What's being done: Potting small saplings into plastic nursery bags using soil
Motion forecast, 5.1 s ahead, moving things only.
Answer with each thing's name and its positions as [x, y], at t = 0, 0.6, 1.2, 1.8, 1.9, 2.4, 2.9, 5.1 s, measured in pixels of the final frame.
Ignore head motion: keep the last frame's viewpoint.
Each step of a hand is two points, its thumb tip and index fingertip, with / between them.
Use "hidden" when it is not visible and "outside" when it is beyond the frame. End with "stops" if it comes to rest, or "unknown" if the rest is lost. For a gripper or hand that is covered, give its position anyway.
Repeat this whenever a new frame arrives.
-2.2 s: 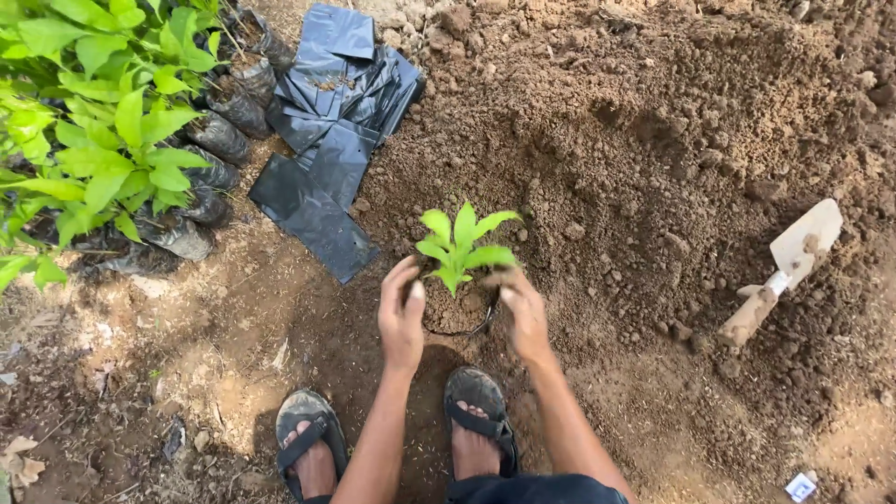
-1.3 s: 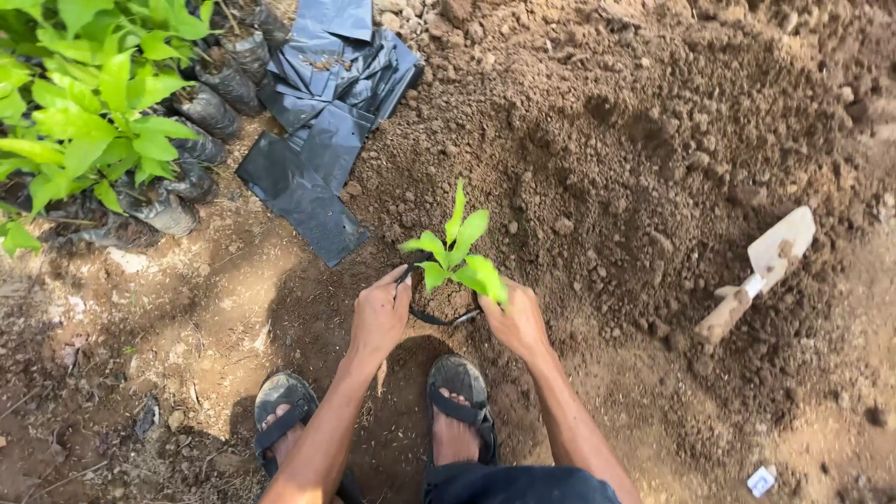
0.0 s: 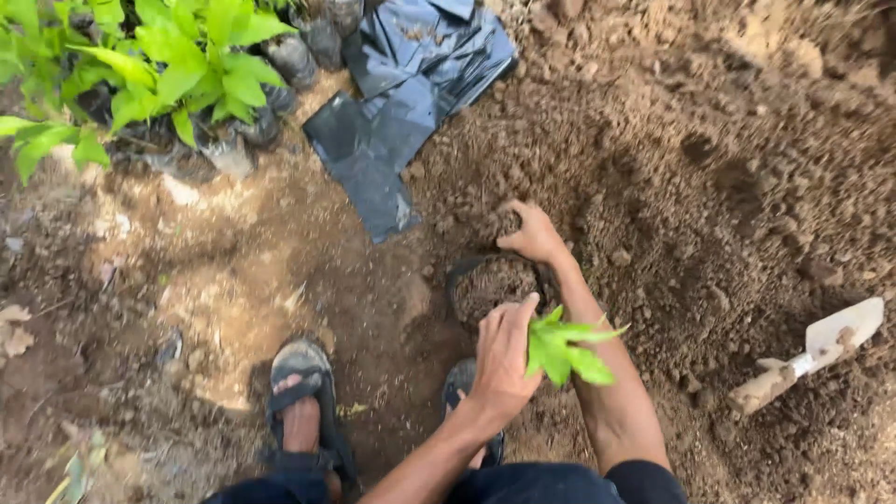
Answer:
sapling in black nursery bag: [497, 294] [483, 298] [503, 307] [511, 275] [510, 285] [502, 282] [524, 306] [519, 301]
left hand: [547, 358]/[532, 301] [545, 372]/[548, 338] [471, 295]/[463, 272] [480, 267]/[479, 239] [475, 245]/[482, 237] [473, 256]/[487, 252] [503, 317]/[498, 293] [504, 280]/[496, 240]
right hand: [505, 250]/[504, 211] [512, 256]/[538, 237] [528, 237]/[522, 224] [564, 228]/[576, 213] [559, 223]/[564, 203] [508, 252]/[504, 242] [532, 309]/[535, 265] [513, 312]/[545, 257]

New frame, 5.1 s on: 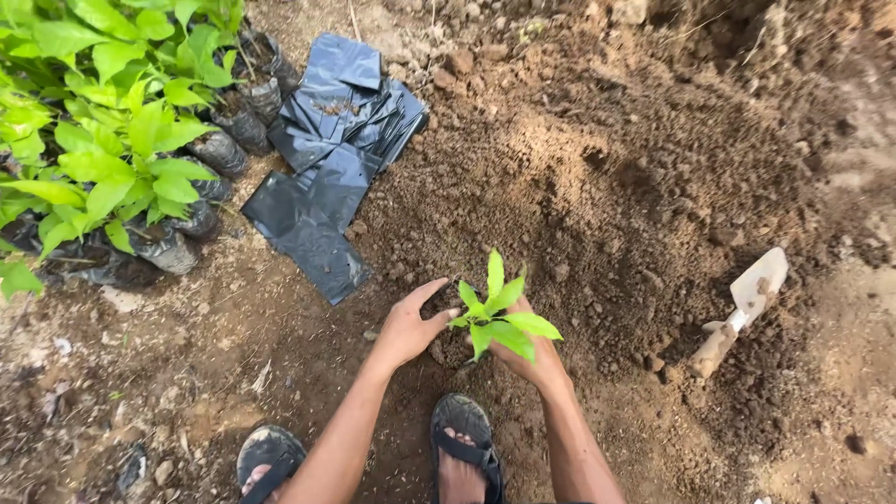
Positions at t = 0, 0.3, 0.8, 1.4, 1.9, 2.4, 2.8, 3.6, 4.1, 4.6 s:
sapling in black nursery bag: [470, 330] [487, 325] [468, 330] [455, 335] [469, 349] [450, 330] [441, 318] [433, 330] [470, 403] outside
left hand: [455, 312]/[442, 274] [461, 296]/[460, 286] [420, 290]/[422, 265] [407, 326]/[414, 303] [399, 326]/[405, 300] [464, 374]/[463, 353] [337, 308]/[342, 297] [367, 322]/[383, 309] [449, 329]/[444, 350] [690, 502]/[681, 501]
right hand: [467, 342]/[489, 284] [508, 320]/[506, 278] [470, 346]/[466, 325] [490, 291]/[467, 287] [495, 320]/[507, 290] [474, 292]/[469, 274] [464, 303]/[473, 269] [426, 381]/[433, 333] [469, 445]/[509, 386] outside

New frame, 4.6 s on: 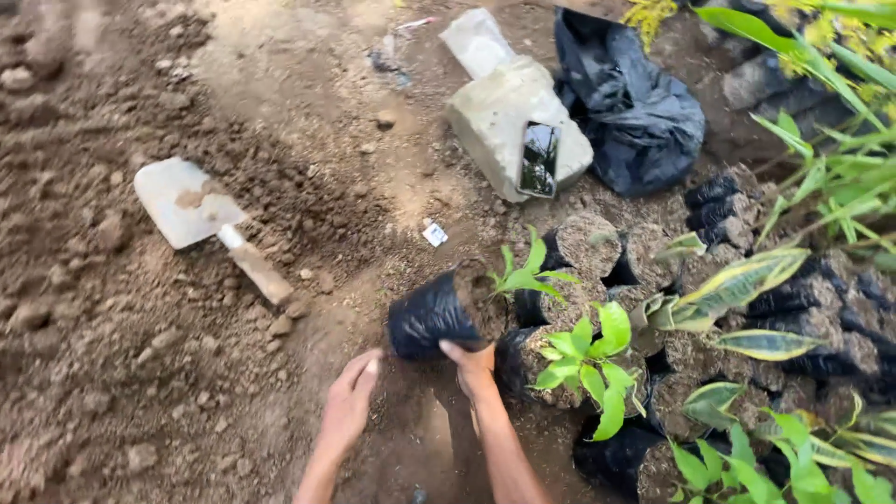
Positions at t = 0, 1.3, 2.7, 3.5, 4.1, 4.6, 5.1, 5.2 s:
sapling in black nursery bag: [448, 311] [518, 180] [521, 254] [463, 293] stops
left hand: [372, 365]/[384, 352] outside unknown
right hand: [444, 348]/[459, 319] [512, 197]/[516, 189] [561, 197]/[566, 210] [542, 219]/[549, 222] outside outside [410, 382]/[406, 371] [456, 378]/[458, 375]

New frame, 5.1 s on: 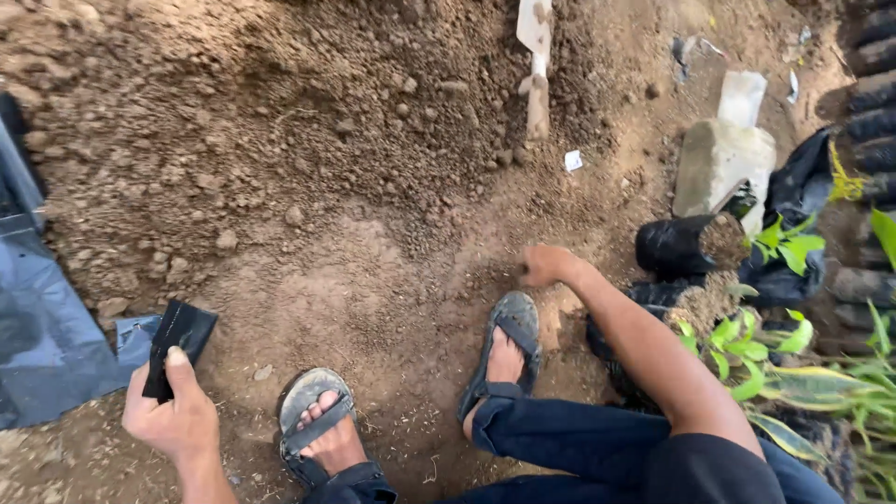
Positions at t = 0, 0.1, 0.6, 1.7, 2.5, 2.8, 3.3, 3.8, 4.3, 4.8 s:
black plastic nursery bag: [179, 347] [186, 346] [185, 330] [307, 317] [336, 265] [325, 277] [321, 274] [305, 260] [278, 285] [172, 377]
pile of flat black plastic bags: [35, 308] [35, 308] [35, 308] hidden outside outside outside stops
left hand: [171, 361]/[171, 361] [182, 359]/[182, 359] [191, 340]/[194, 346] [258, 353]/[256, 348] [8, 323]/outside outside [289, 315]/[278, 315] [279, 318]/[276, 319] [247, 340]/[235, 336] [84, 425]/[97, 439]
right hand: [515, 280]/[513, 271] [544, 307]/[540, 307] [532, 321]/[510, 322] [370, 260]/[365, 255] [364, 233]/[369, 228] [355, 239]/[357, 235] [324, 242]/[316, 233] [308, 281]/[315, 274] [307, 285]/[302, 273] [220, 357]/[209, 348]

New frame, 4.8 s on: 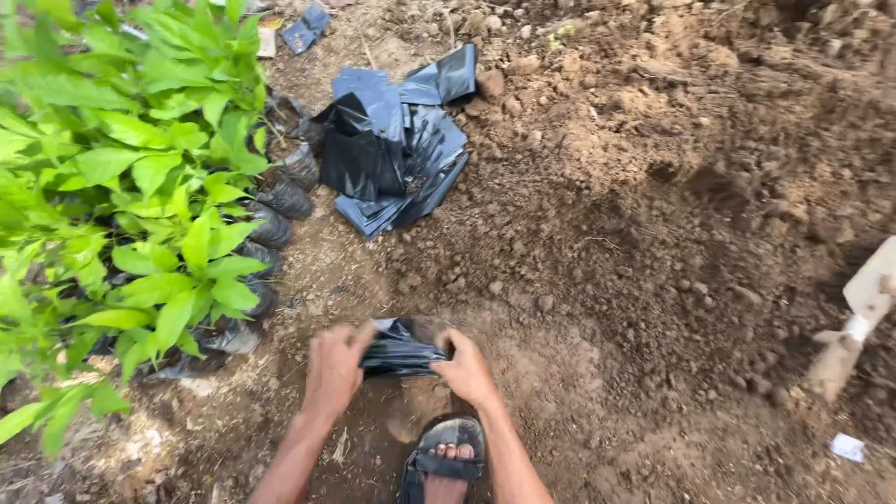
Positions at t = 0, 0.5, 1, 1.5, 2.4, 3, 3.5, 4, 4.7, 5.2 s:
black plastic nursery bag: [400, 350] [378, 333] [482, 295] [453, 324] [628, 334] [573, 320] [612, 332] stops
sapling in small gray wrap: [231, 336] [231, 336] [231, 336] [231, 336] [231, 336] [231, 336] [231, 336] [231, 336] [231, 336] [350, 343]
left hand: [366, 336]/[360, 349] [338, 305]/[332, 301] [471, 269]/[470, 265] [426, 285]/[428, 280] [534, 268]/[535, 263] [539, 298]/[533, 283] [596, 330]/[590, 296] [550, 290]/[532, 259] [270, 350]/[218, 361] [367, 353]/[331, 332]
right hand: [439, 364]/[442, 353] [513, 271]/[475, 264] [559, 324]/[589, 315] [473, 325]/[460, 306] [488, 372]/[497, 343] [565, 303]/[592, 283] [601, 415]/[605, 388] [635, 369]/[635, 354] [630, 338]/[640, 323] [629, 379]/[641, 370]

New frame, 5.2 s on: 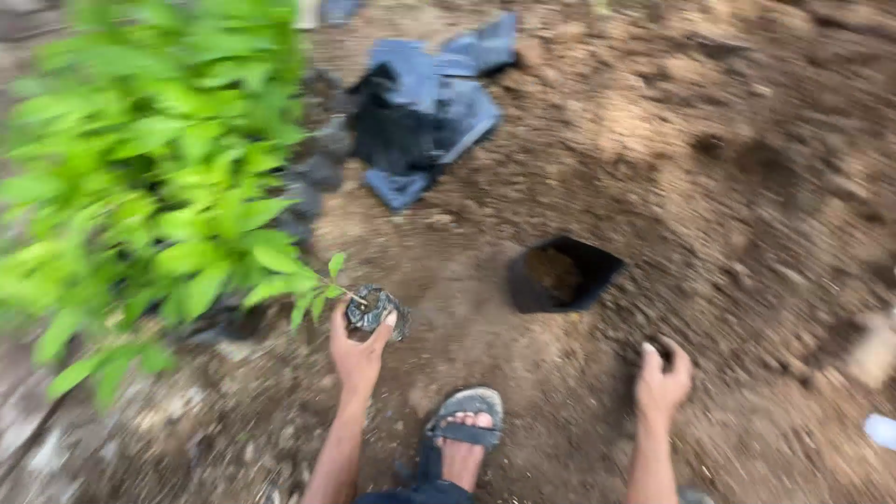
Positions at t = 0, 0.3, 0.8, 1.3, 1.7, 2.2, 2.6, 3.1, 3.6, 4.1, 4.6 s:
sapling in small gray wrap: [372, 312] [573, 264] [578, 272] [583, 274] [582, 279] [514, 209] [500, 226] [501, 226] [587, 256] [593, 276] [569, 270]
left hand: [388, 320]/[353, 300] [587, 291]/[566, 231] [602, 299]/[585, 262] [591, 302]/[592, 265] [580, 304]/[587, 267] [533, 223]/[506, 169] [516, 241]/[486, 198] [518, 241]/[488, 198] [597, 265]/[575, 204] [590, 298]/[596, 269] [568, 286]/[579, 258]
right hand: [653, 350]/[667, 340] [674, 356]/[683, 348] [676, 351]/[680, 345] [704, 287]/[711, 275] [645, 292]/[687, 271] [743, 255]/[730, 253] [659, 214]/[632, 213] [635, 229]/[620, 225] [676, 257]/[677, 240] [631, 346]/[694, 341] [630, 326]/[654, 294]

